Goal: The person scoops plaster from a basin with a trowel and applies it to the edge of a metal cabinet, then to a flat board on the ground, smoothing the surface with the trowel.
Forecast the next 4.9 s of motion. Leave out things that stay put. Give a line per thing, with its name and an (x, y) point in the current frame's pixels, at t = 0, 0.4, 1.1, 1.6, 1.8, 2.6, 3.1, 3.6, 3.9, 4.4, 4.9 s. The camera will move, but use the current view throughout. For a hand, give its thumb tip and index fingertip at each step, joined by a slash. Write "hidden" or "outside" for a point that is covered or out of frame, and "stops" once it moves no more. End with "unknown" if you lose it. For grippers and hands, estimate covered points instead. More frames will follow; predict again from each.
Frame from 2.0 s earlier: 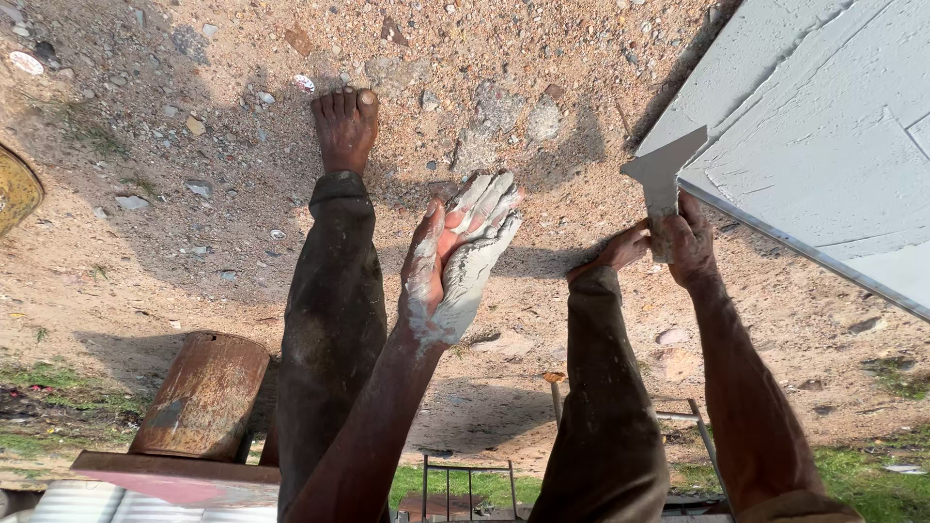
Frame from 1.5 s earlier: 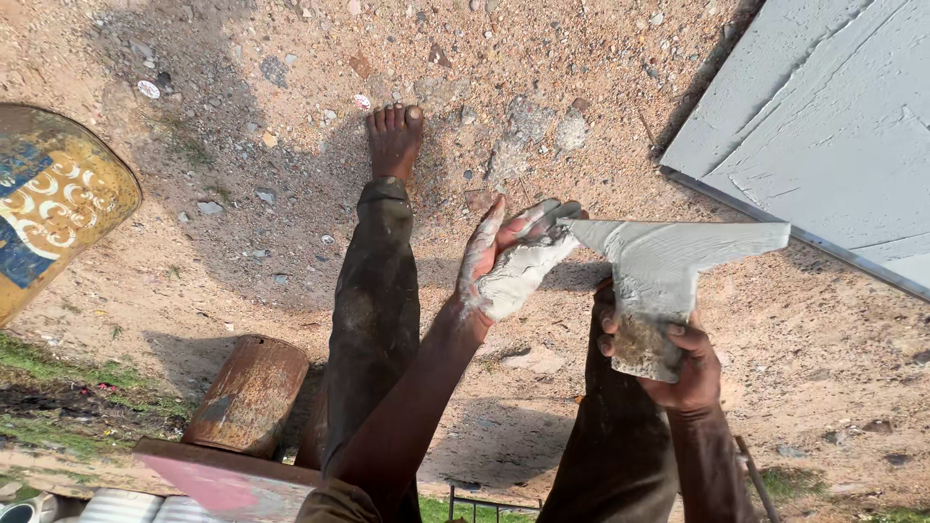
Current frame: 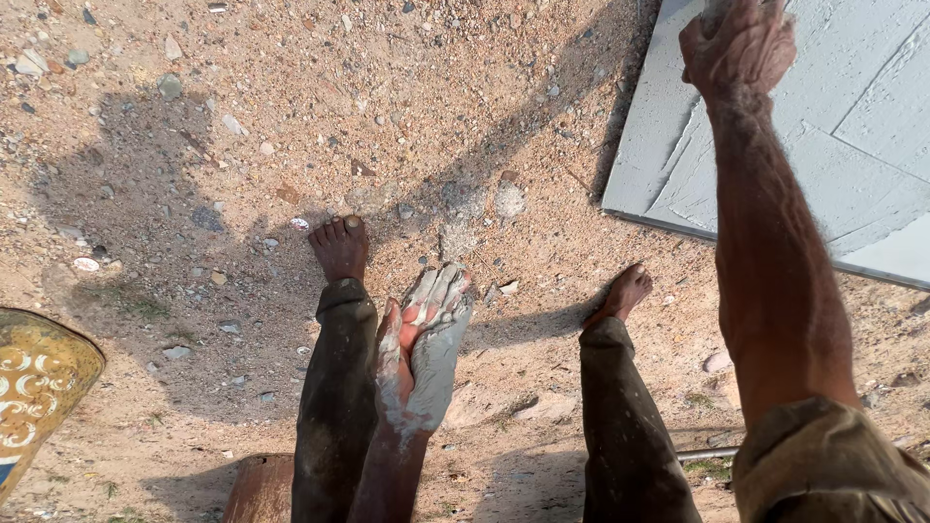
plaster-coated metal scraper trowel: (716, 10) (713, 11) (719, 136) (481, 406) (533, 388) outside (720, 4) outside outside outside (707, 44)
left hand: (387, 309)/(432, 286) (387, 309)/(434, 281) (402, 316)/(427, 279) (411, 322)/(465, 293) (390, 320)/(436, 302) (389, 311)/(444, 285) (390, 310)/(441, 286) (390, 307)/(441, 279) (387, 309)/(438, 286) (386, 309)/(434, 289) (385, 311)/(429, 295)
right hand: (712, 35)/outside (705, 35)/outside (733, 203)/(730, 147) (514, 476)/(501, 416) (551, 436)/(538, 375) (720, 31)/outside (711, 33)/outside (716, 43)/outside (709, 42)/outside (719, 33)/outside (682, 104)/(713, 51)

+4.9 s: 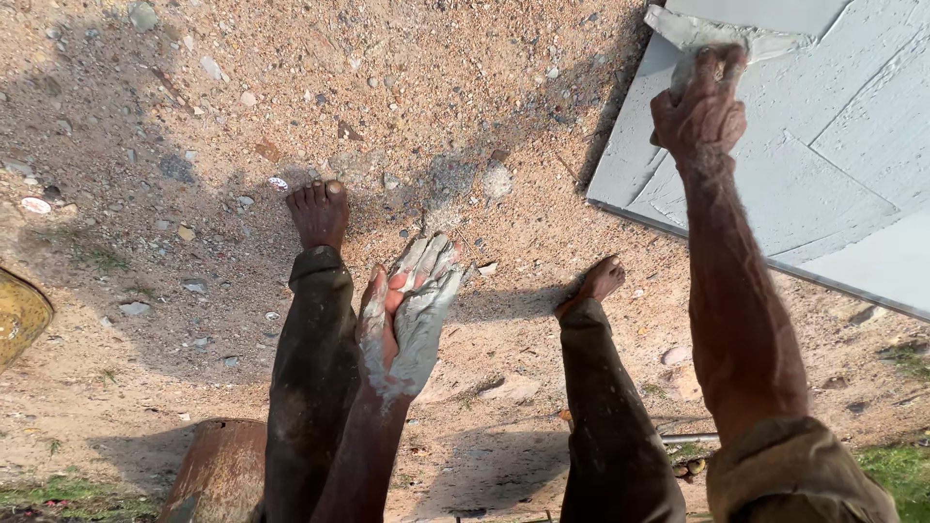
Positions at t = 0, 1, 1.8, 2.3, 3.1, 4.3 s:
plaster-coated metal scraper trowel: (708, 44) (664, 375) (721, 393) (836, 422) outside (772, 270)
left hand: (368, 277)/(413, 265) (507, 298)/(541, 294) (639, 334)/(667, 307) (655, 372)/(634, 324) (500, 346)/(508, 313) (544, 345)/(537, 326)
right hand: (677, 101)/(712, 51) (700, 431)/(649, 383) (722, 456)/(718, 376) (878, 471)/(835, 439) outside (724, 289)/(775, 278)

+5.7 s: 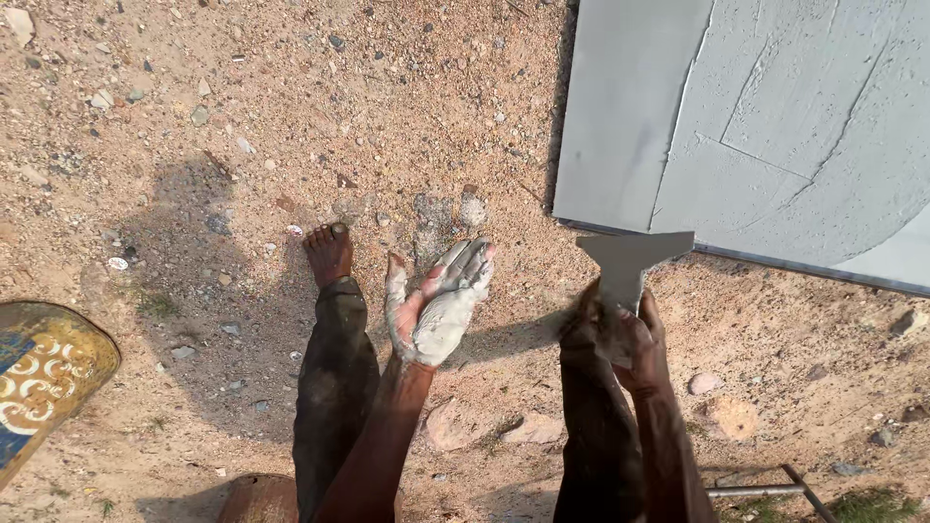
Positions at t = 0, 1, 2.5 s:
plaster-coated metal scraper trowel: (625, 269) (907, 25) (715, 105)
left hand: (398, 260)/(470, 247) (400, 262)/(451, 251) (391, 268)/(445, 257)
right hand: (619, 310)/(609, 277) (839, 87)/(878, 30) (700, 146)/(714, 119)

